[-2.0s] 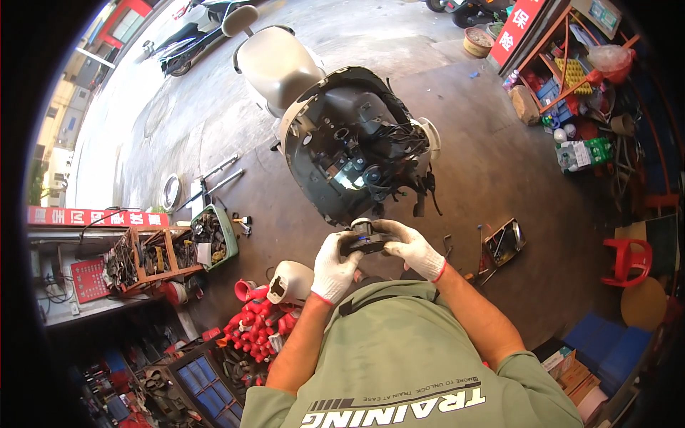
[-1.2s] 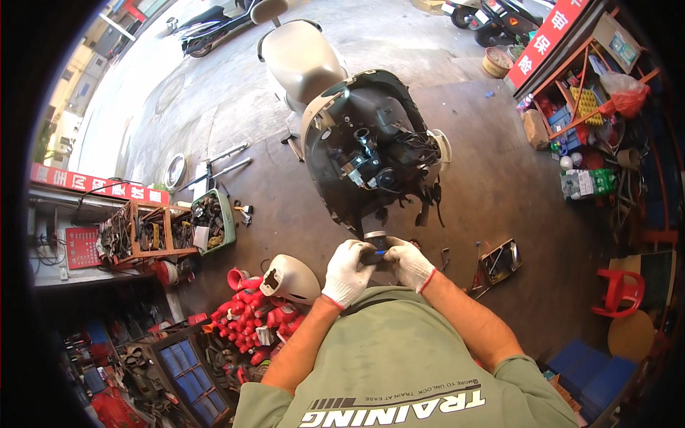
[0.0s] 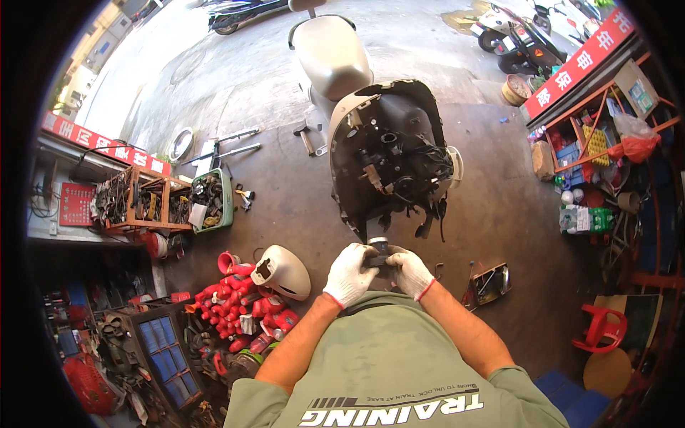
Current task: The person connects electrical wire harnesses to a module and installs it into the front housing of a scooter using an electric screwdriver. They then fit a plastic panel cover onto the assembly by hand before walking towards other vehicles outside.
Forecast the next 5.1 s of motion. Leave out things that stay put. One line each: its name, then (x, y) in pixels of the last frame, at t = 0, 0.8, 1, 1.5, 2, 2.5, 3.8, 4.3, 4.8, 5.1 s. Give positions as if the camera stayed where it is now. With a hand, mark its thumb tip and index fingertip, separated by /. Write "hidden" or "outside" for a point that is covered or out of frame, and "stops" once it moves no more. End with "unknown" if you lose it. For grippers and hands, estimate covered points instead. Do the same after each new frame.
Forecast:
small black module: (378, 256) (349, 264) (334, 269) (285, 271) (253, 241) (224, 200) (213, 184) hidden hidden hidden
left hand: (375, 266)/(373, 252) (335, 260)/(335, 257) (318, 263)/(321, 262) (273, 268)/(278, 267) (243, 241)/(246, 238) (222, 204)/(221, 199) (217, 179)/(218, 187) (222, 177)/(222, 183) (221, 194)/(223, 202) (210, 156)/(218, 161)
right hand: (391, 263)/(375, 246) (363, 266)/(359, 260) (345, 269)/(343, 263) (290, 271)/(287, 264) (256, 238)/(259, 235) (232, 198)/(238, 195) (324, 173)/(328, 178) (324, 159)/(326, 164) (282, 120)/(283, 123) (226, 125)/(228, 128)

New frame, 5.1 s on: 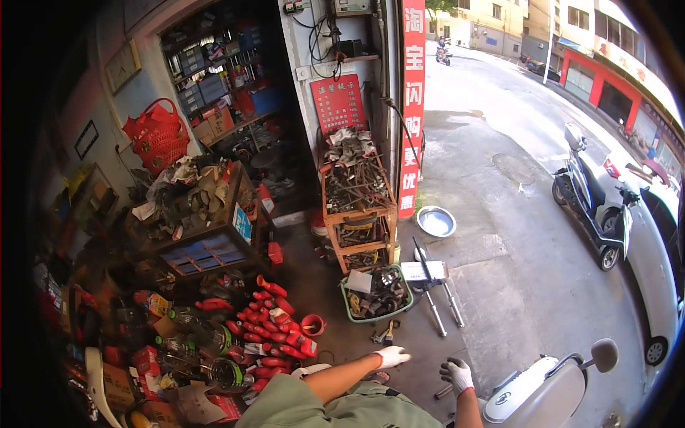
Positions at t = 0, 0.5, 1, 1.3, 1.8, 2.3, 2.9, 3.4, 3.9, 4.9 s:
small black module: hidden hidden (416, 359) (416, 359) hidden hidden (438, 364) (429, 357) (441, 340) hidden
left hand: (412, 357)/(408, 359) (435, 349)/(433, 358) (420, 345)/(424, 353) (421, 343)/(423, 352) (429, 350)/(426, 344) (454, 365)/(446, 369) (442, 364)/(436, 366) (436, 368)/(435, 369) (451, 346)/(449, 348) (526, 276)/(521, 279)
right hand: (450, 363)/(448, 359) (434, 356)/(429, 363) (428, 346)/(417, 350) (426, 347)/(415, 349) (428, 343)/(418, 346) (455, 364)/(443, 366) (453, 364)/(437, 371) (444, 342)/(432, 352) (448, 324)/(440, 322) (559, 304)/(556, 302)

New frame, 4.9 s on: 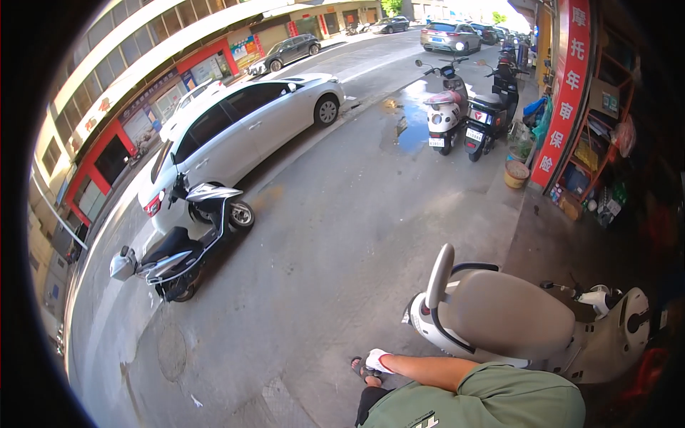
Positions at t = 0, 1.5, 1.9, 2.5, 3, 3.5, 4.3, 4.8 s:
small black module: hidden hidden (355, 144) (363, 137) (404, 116) hidden hidden hidden
left hand: (345, 420)/(350, 423) (325, 190)/(325, 192) (361, 142)/(361, 145) (370, 137)/(369, 139) (407, 115)/(406, 117) (419, 113)/(418, 117) (425, 111)/(424, 110) (424, 112)/(423, 111)
right hand: (361, 363)/(361, 368) (387, 202)/(385, 207) (400, 187)/(399, 190) (416, 132)/(416, 135) (426, 132)/(425, 134) (435, 113)/(434, 114) (439, 113)/(440, 116) (437, 116)/(438, 120)

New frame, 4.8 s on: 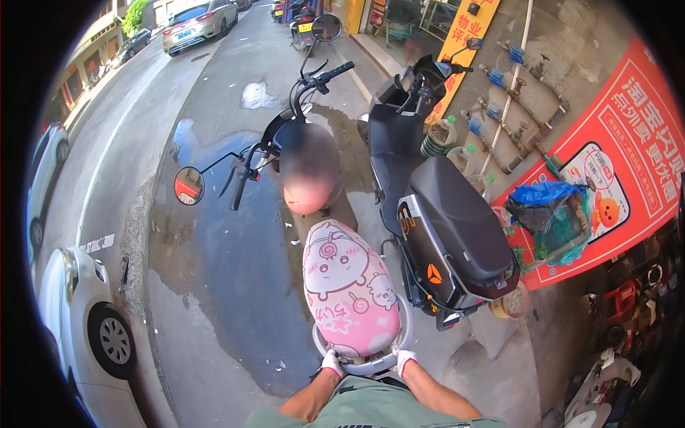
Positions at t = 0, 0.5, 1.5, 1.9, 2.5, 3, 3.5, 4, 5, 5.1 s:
small black module: hidden hidden hidden hidden hidden (509, 288) (507, 249) stops
white scooter with pink cartoon seat: (335, 246) (319, 245) (325, 255) stops
left hand: (337, 346)/(339, 349) (306, 352)/(306, 354) (310, 358)/(314, 366) (383, 378)/(381, 381) (457, 364)/(447, 363) (511, 294)/(510, 290) (509, 250)/(507, 247) stops
right hand: (391, 347)/(392, 348) (357, 362)/(360, 361) (384, 366)/(386, 367) (455, 401)/(454, 403) (448, 422)/(447, 423) (497, 390)/(494, 390) (515, 367)/(512, 368) (524, 317)/(522, 319) (521, 132)/(522, 128) (523, 116)/(525, 111)

